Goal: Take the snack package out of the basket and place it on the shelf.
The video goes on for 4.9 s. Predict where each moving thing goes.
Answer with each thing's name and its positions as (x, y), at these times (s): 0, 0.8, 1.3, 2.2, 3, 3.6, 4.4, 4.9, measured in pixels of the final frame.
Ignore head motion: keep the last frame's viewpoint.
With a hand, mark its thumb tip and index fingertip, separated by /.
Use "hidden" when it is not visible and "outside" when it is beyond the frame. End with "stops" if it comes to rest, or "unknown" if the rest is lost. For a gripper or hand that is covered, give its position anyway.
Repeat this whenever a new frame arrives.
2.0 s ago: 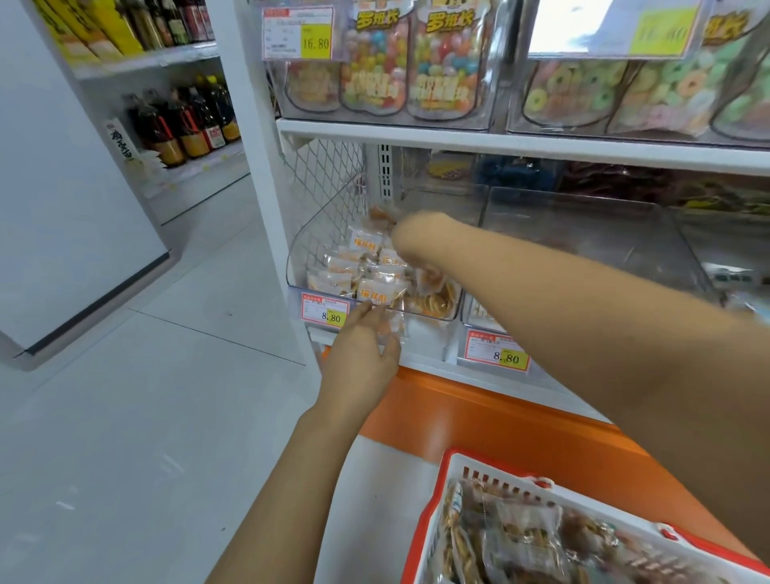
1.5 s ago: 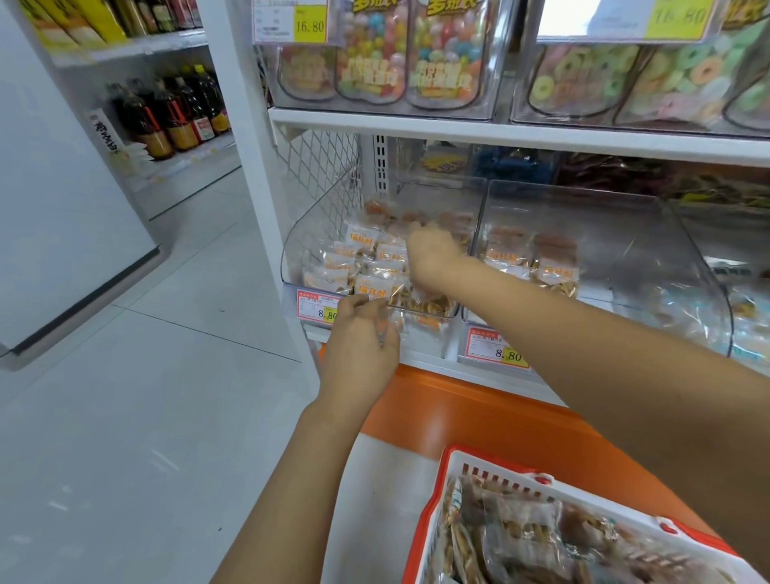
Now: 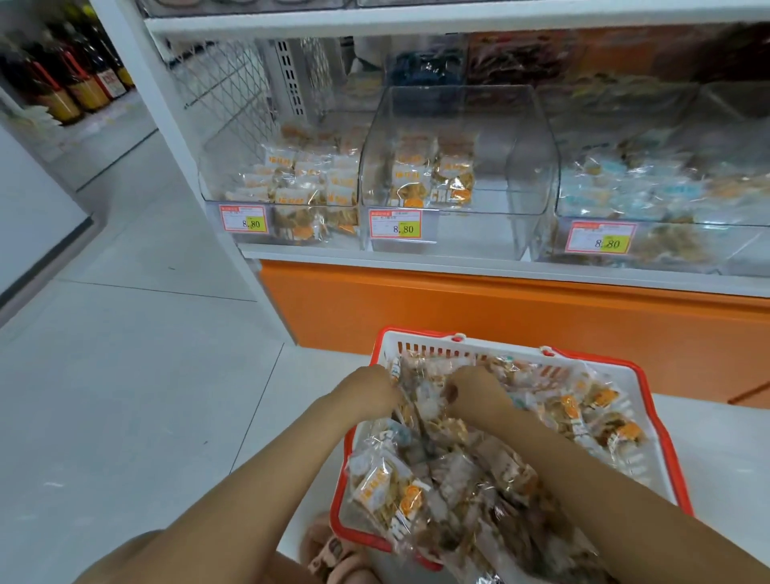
blue-label snack packet: hidden (508, 292) (722, 291) outside outside outside stops
orange-label snack packet: hidden hidden hidden hidden hidden (536, 416) (597, 353) (527, 291)
left hand: (391, 388)/(378, 403) (486, 267)/(503, 286) (724, 226)/(689, 264) outside/(764, 121) (766, 185)/(765, 183) (538, 406)/(527, 404) (585, 346)/(567, 334) (523, 302)/(514, 280)
right hand: (453, 402)/(448, 407) (519, 365)/(528, 356) (754, 232)/(755, 256) outside outside (629, 368)/(646, 369) (623, 336)/(621, 350) (596, 293)/(556, 303)

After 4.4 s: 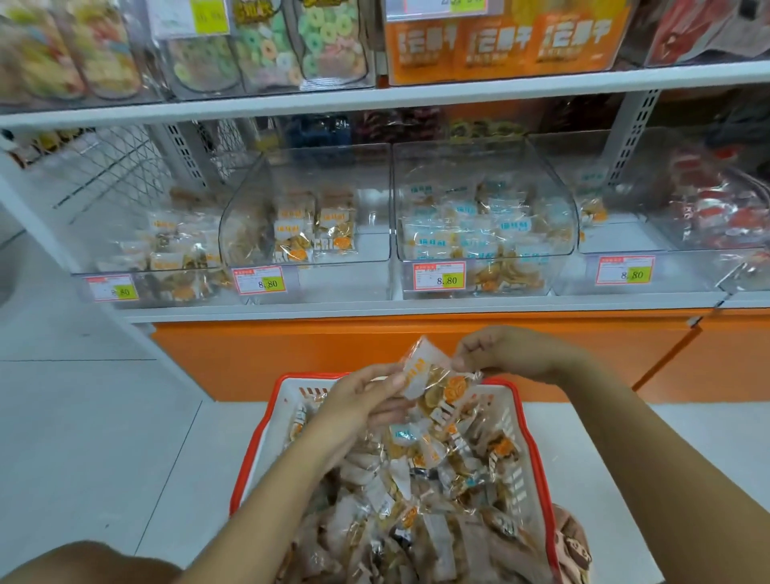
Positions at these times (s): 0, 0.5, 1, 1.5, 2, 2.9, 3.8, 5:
orange-label snack packet: (436, 383) (348, 337) (274, 315) (171, 219) (199, 259) (207, 273) stops
left hand: (406, 381)/(408, 369) (342, 349)/(344, 328) (278, 326)/(260, 292) (184, 285)/(162, 255) (190, 295)/(170, 256) (228, 395)/(233, 405) (261, 437)/(243, 450) (531, 223)/(529, 202)
right hand: (451, 365)/(455, 378) (385, 338)/(371, 347) (268, 330)/(262, 290) (167, 217)/(185, 211) (218, 252)/(225, 245) (261, 349)/(277, 355) (348, 438)/(340, 437) (564, 248)/(579, 226)

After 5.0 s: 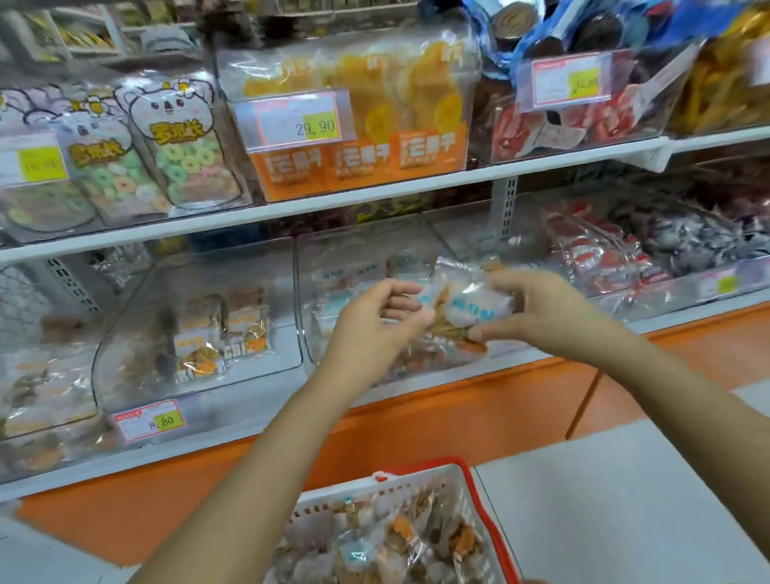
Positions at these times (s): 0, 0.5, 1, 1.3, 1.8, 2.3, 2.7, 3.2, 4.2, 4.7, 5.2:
blue-label snack packet: (467, 307) (526, 257) (497, 270) (496, 270) (501, 281) stops
orange-label snack packet: hidden hidden hidden hidden hidden hidden (379, 489) (288, 422) (195, 366) (248, 340) (239, 350)
left hand: (430, 314)/(423, 293) (434, 335)/(432, 340) (433, 336)/(430, 342) (432, 333)/(429, 334) (388, 419)/(379, 448) (375, 580)/outside (352, 475)/(379, 484) (257, 423)/(268, 414) (142, 355)/(133, 343) (203, 376)/(199, 384) (197, 343)/(197, 359)
right hand: (464, 335)/(473, 311) (534, 269)/(549, 251) (507, 267)/(503, 275) (503, 269)/(497, 274) (440, 404)/(468, 404) (472, 545)/(444, 529) (398, 498)/(362, 479) (300, 407)/(293, 406) (172, 377)/(191, 367) (243, 343)/(259, 332) (235, 324)/(257, 306)

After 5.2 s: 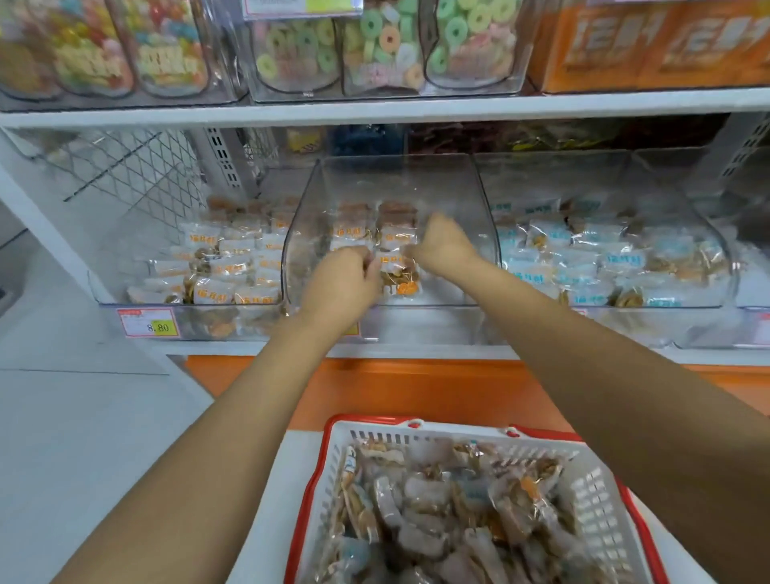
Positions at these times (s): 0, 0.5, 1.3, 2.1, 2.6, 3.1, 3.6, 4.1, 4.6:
orange-label snack packet: (520, 500) (530, 516) (485, 394) (347, 275) stops
blue-label snack packet: hidden hidden (483, 505) (483, 505) (483, 505) (482, 510) (532, 424) outside outside
left hand: (374, 258)/(368, 274) (367, 478)/(363, 482) (435, 363)/(437, 370) (301, 312)/(294, 275) (348, 400)/(345, 427) (326, 524)/(318, 510) (515, 472)/(486, 440) (739, 284)/(741, 277) (757, 263)/(711, 220)
right hand: (403, 245)/(423, 230) (508, 476)/(516, 458) (474, 378)/(490, 385) (359, 275)/(366, 261) (393, 359)/(426, 373) (475, 509)/(487, 513) (526, 444)/(549, 446) outside outside

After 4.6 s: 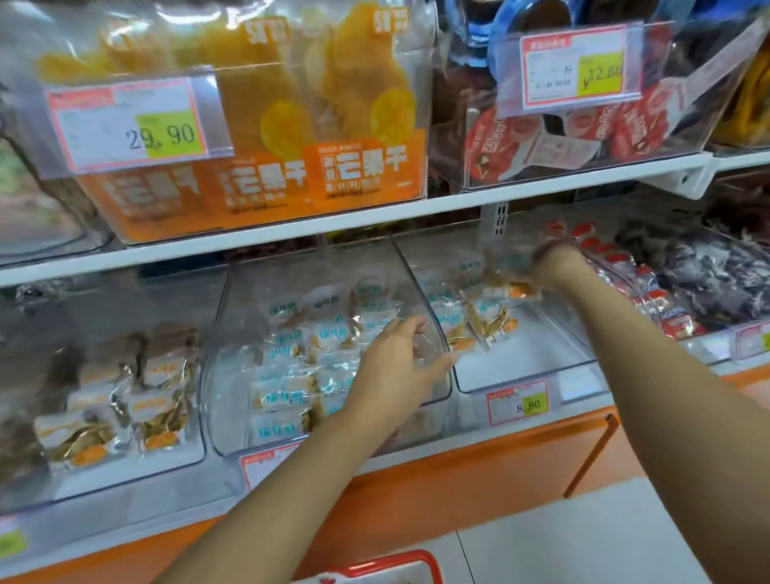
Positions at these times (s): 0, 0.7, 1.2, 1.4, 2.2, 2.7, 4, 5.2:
blue-label snack packet: (514, 276) (509, 275) (509, 287) (509, 285) (516, 290) (505, 278) (505, 290) (505, 290)
left hand: (458, 344)/(427, 303) (446, 315)/(411, 284) (446, 316)/(412, 286) (446, 316)/(412, 286) (477, 290)/(491, 286) (512, 341)/(498, 339) outside (369, 410)/(374, 383)
right hand: (515, 267)/(534, 268) (522, 271)/(534, 269) (514, 267)/(538, 238) (513, 281)/(517, 294) (510, 266)/(521, 270) (506, 246)/(513, 237) outside (402, 469)/(403, 428)

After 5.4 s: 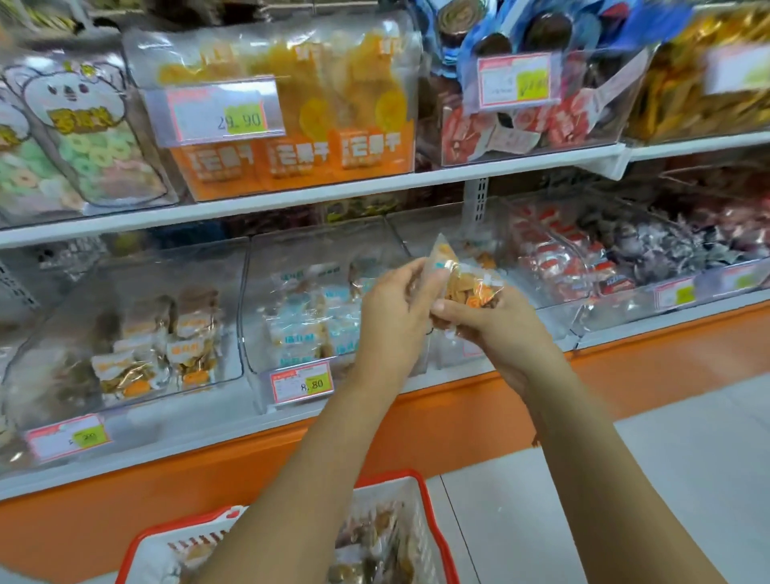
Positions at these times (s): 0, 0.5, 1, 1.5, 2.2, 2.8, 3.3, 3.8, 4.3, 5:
blue-label snack packet: (463, 284) (496, 263) (508, 265) (490, 268) stops
left hand: (439, 268)/(433, 256) (474, 227)/(470, 238) (511, 223)/(497, 238) (462, 293)/(459, 291) (484, 269)/(473, 282) outside outside outside outside outside
right hand: (431, 305)/(432, 299) (504, 276)/(488, 265) (504, 261)/(517, 254) (491, 238)/(492, 234) (496, 241)/(509, 253) outside outside outside outside outside

